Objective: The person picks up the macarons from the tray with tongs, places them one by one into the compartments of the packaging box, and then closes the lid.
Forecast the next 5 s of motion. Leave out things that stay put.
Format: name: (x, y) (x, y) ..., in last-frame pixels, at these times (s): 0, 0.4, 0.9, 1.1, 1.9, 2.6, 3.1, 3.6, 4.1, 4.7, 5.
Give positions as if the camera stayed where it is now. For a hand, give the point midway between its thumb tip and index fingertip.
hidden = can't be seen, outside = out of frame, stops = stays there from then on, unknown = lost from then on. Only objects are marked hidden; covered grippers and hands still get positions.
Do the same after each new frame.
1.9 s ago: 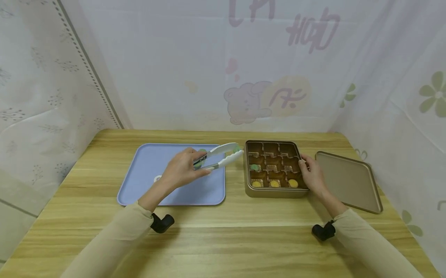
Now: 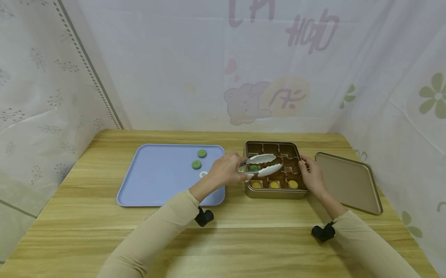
white-tipped metal tongs: (249, 167) (249, 167) (234, 170) (221, 172) (173, 178) (170, 177) (171, 176) (171, 176) (174, 174) (196, 162) (211, 157)
green macaron: (197, 164) (197, 164) (197, 164) (197, 164) (197, 164) (197, 164) (196, 164) (196, 163) (199, 160) (221, 149) (236, 144)
left hand: (244, 169) (243, 170) (228, 172) (213, 175) (164, 181) (159, 180) (161, 179) (161, 179) (164, 177) (187, 164) (202, 158)

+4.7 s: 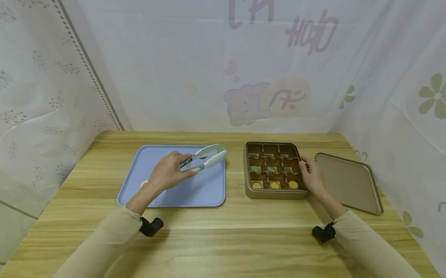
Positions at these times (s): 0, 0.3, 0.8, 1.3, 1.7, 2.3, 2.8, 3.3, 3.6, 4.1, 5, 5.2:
white-tipped metal tongs: (196, 162) (211, 157) (227, 154) (231, 155) (233, 155) (235, 154) (234, 156) (212, 161) (198, 164) (182, 165) stops
green macaron: (221, 150) (236, 145) (251, 144) (256, 147) (257, 147) (255, 152) (253, 155) stops
left hand: (187, 165) (202, 159) (220, 156) (226, 157) (229, 157) (229, 157) (227, 158) (204, 163) (189, 167) (171, 167) stops

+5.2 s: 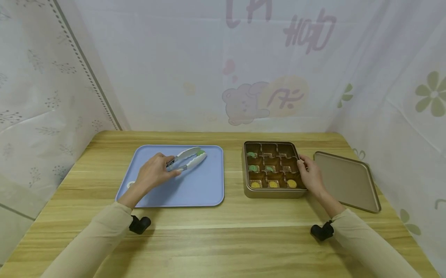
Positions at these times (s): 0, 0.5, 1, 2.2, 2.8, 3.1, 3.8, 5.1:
white-tipped metal tongs: (178, 164) (178, 164) (179, 163) (230, 152) (246, 154) (248, 154) stops
green macaron: (200, 153) (200, 153) (202, 151) (253, 141) (268, 147) (270, 147) (271, 150) (268, 153)
left hand: (170, 166) (170, 166) (172, 165) (223, 154) (239, 155) (242, 156) stops

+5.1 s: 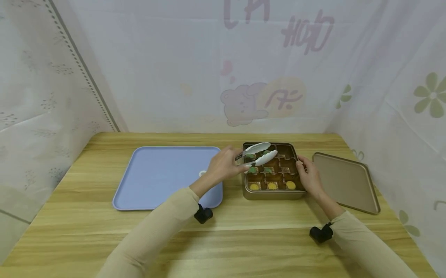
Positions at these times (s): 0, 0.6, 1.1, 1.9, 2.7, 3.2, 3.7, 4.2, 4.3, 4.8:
white-tipped metal tongs: (247, 159) (214, 162) (154, 167) (99, 174) (95, 178) (93, 180) (98, 182) stops
left hand: (241, 160) (207, 164) (147, 168) (92, 174) (90, 177) (89, 180) (92, 158) (202, 164) (228, 174) (303, 191)
right hand: (293, 159) (293, 159) (293, 159) (293, 159) (292, 159) (296, 158) (305, 156) (334, 167) (344, 171) (375, 187)

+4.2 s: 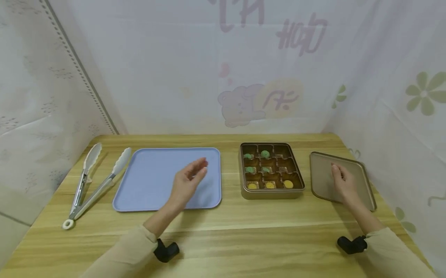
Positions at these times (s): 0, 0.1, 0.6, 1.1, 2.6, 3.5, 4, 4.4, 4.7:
square gold tin lid: (340, 180) (340, 180) (340, 180) (340, 180) (347, 187) (333, 166) (319, 158) (314, 156) (314, 160)
left hand: (200, 165) (226, 174) (300, 190) (316, 188) (323, 193) (302, 175) (281, 167) (270, 163) (262, 161)
right hand: (330, 165) (341, 169) (371, 185) (370, 191) (383, 198) (366, 174) (347, 167) (340, 165) (332, 164)

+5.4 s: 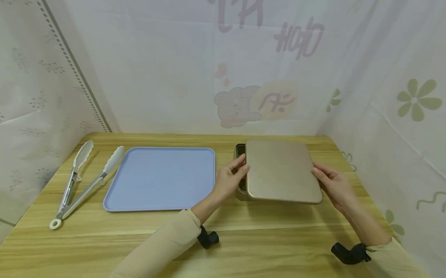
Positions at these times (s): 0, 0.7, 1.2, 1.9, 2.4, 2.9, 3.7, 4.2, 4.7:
square gold tin lid: (282, 170) (270, 163) (268, 163) stops
right hand: (308, 166) (290, 162) (286, 164) stops

